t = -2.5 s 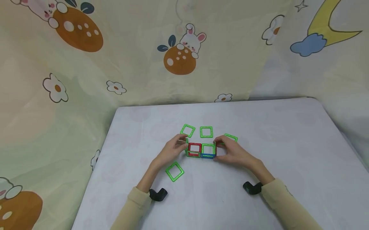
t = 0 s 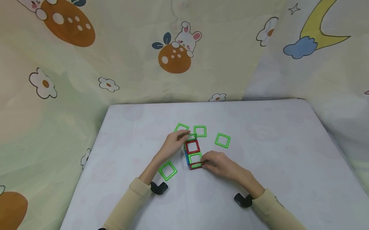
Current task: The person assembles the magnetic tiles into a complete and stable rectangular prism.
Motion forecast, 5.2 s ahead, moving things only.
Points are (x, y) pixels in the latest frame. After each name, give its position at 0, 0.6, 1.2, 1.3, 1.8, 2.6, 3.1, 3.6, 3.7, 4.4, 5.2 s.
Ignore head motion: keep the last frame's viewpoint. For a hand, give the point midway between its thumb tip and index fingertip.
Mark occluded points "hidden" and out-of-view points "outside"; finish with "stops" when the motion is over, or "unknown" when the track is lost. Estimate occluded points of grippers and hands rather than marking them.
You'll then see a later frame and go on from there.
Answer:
left hand: (190, 134) (185, 141) (185, 147) stops
right hand: (204, 166) (200, 166) (199, 166) (199, 166) (200, 166) (217, 146) (222, 140) (223, 141) (224, 141) (224, 142) (218, 143)

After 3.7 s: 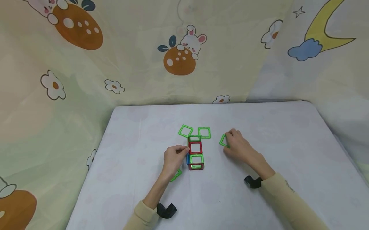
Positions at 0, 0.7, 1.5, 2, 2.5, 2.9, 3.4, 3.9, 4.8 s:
green square magnetic tile: (226, 141) (225, 140) (222, 144) (215, 145) (207, 144) (203, 145) stops
right hand: (228, 142) (228, 143) (222, 145) (216, 146) (209, 146) (205, 144) (205, 145) (206, 142) (204, 135)

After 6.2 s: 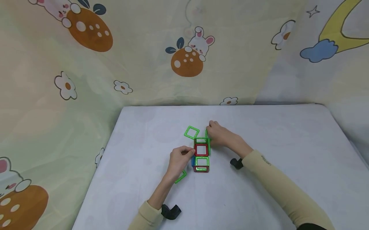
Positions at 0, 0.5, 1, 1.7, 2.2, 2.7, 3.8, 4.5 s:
green square magnetic tile: (208, 134) (216, 138) (218, 145) (215, 156) (212, 161) (211, 161) (211, 161) (203, 164)
left hand: (196, 152) (197, 151) (196, 151) (196, 151) (196, 151) (196, 151) (198, 151) (202, 146)
right hand: (209, 138) (217, 140) (218, 147) (216, 158) (214, 162) (213, 162) (210, 143) (216, 146)

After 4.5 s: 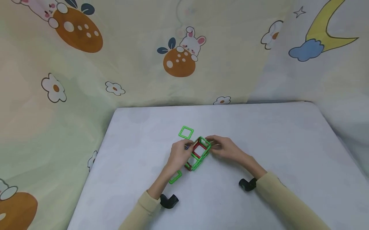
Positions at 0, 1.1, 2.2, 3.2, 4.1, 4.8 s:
multicolored magnetic tile box: (198, 153) (201, 152) (204, 152) (205, 152) hidden (205, 152)
green square magnetic tile: (206, 151) (210, 157) (214, 157) stops
green square magnetic tile: (186, 133) (186, 133) (187, 133) (184, 134) (191, 145) (198, 148)
left hand: (196, 145) (201, 144) (185, 131) (183, 135) (190, 147) (197, 151)
right hand: (210, 145) (212, 151) (216, 151) (216, 152) unknown

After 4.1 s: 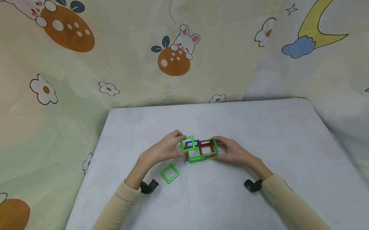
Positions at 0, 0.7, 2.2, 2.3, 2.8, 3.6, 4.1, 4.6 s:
green square magnetic tile: (187, 144) (195, 147) stops
left hand: (186, 146) (193, 150) (192, 150) (193, 150) (193, 150) (180, 160) (171, 174) (169, 176)

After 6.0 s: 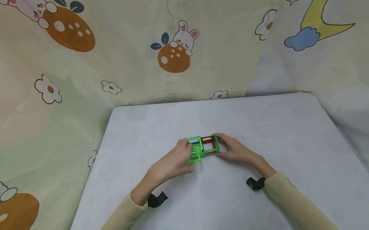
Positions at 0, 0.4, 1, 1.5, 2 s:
multicolored magnetic tile box: (203, 147) (205, 147) (209, 147) stops
green square magnetic tile: (193, 155) (203, 148) (212, 143) stops
left hand: (190, 160) (200, 152) (208, 148) (211, 148) (212, 147)

